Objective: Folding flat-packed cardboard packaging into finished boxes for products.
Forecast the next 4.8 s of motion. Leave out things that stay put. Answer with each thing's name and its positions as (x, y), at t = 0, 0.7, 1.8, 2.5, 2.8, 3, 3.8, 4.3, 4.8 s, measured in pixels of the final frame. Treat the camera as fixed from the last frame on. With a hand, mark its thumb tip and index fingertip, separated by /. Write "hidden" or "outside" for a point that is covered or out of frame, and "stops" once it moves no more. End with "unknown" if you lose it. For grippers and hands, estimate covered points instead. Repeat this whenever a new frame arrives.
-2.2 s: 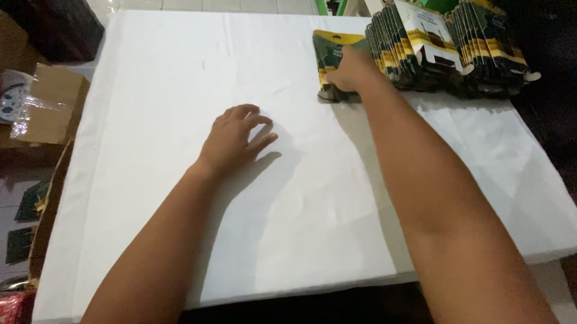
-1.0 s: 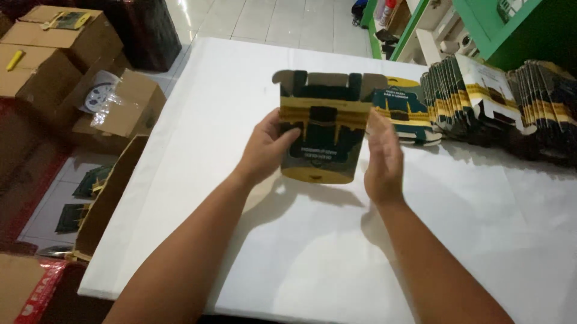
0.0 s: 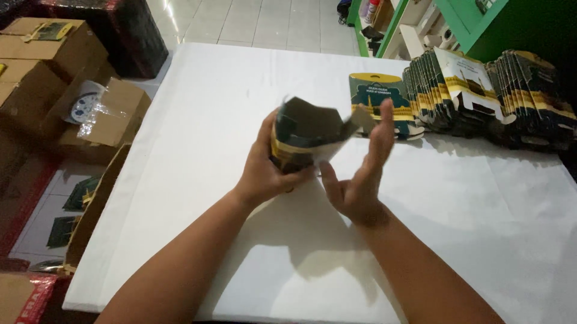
green and yellow cardboard gift box: (307, 140) (311, 152) (314, 138) (314, 139) (317, 139) (315, 138) (336, 138) (303, 140) (302, 139)
left hand: (312, 171)/(284, 105) (300, 163)/(304, 152) (321, 175)/(328, 149) (310, 172)/(313, 150) (311, 172)/(315, 157) (314, 169)/(313, 156) (321, 174)/(329, 158) (300, 173)/(301, 148) (302, 171)/(287, 150)
right hand: (321, 166)/(377, 129) (318, 165)/(315, 144) (311, 185)/(329, 159) (314, 168)/(325, 158) (311, 169)/(319, 158) (310, 167)/(315, 155) (340, 149)/(338, 146) (304, 181)/(306, 174) (308, 172)/(308, 169)

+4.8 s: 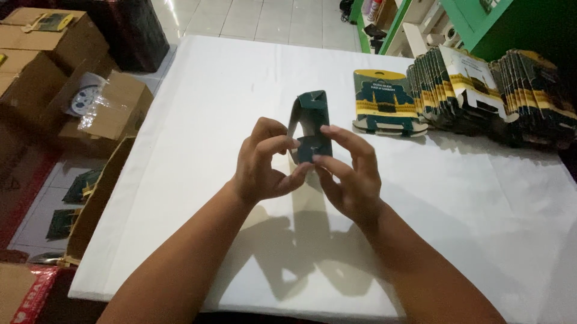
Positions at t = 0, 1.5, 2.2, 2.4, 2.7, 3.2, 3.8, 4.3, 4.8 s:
green and yellow cardboard gift box: (310, 131) (331, 137) (335, 142) (334, 141) (330, 140) (314, 138) (314, 137) (316, 129) (314, 131)
left hand: (310, 163)/(296, 142) (302, 145)/(319, 122) (315, 156)/(306, 149) (313, 154)/(306, 148) (312, 154)/(306, 144) (311, 152)/(318, 140) (317, 156)/(314, 149) (306, 143)/(302, 110) (302, 134)/(282, 93)
right hand: (315, 164)/(316, 161) (347, 143)/(339, 138) (335, 149)/(337, 154) (332, 150)/(337, 159) (334, 153)/(338, 145) (326, 151)/(325, 139) (321, 153)/(326, 142) (335, 143)/(344, 123) (324, 152)/(366, 120)

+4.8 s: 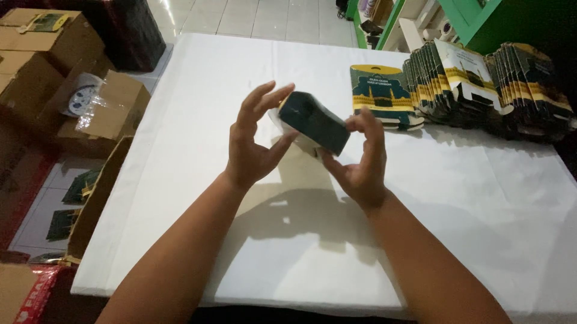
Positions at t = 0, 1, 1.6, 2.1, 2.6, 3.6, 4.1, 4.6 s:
green and yellow cardboard gift box: (311, 125) (326, 140) (325, 136) (317, 140) (323, 144) (336, 99) (311, 125) (318, 138)
left hand: (299, 129)/(278, 88) (325, 178)/(327, 149) (325, 176)/(324, 139) (315, 154)/(302, 109) (322, 174)/(311, 133) (313, 138)/(302, 118) (326, 176)/(287, 84) (316, 167)/(303, 94)
right hand: (321, 146)/(362, 113) (349, 141)/(340, 122) (330, 156)/(348, 106) (325, 155)/(350, 117) (332, 168)/(346, 138) (354, 122)/(382, 100) (333, 147)/(345, 102) (371, 132)/(364, 123)

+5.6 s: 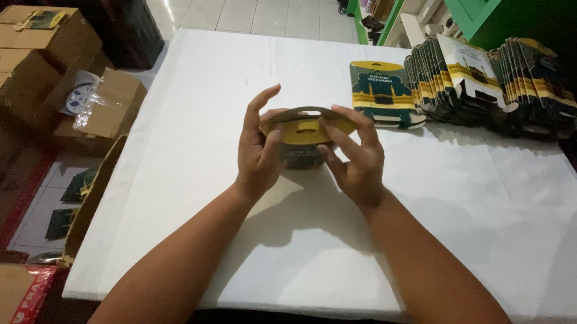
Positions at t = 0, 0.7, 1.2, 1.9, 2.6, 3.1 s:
green and yellow cardboard gift box: (305, 138) (303, 138) (304, 136) (301, 145) (305, 139) (311, 118)
left hand: (277, 130)/(273, 91) (286, 129)/(279, 103) (293, 127)/(286, 110) (312, 147)/(307, 140) (302, 136)/(303, 128) (290, 144)/(276, 94)
right hand: (319, 146)/(321, 123) (325, 144)/(334, 123) (321, 146)/(341, 109) (302, 154)/(306, 126) (332, 143)/(337, 121) (329, 134)/(350, 98)

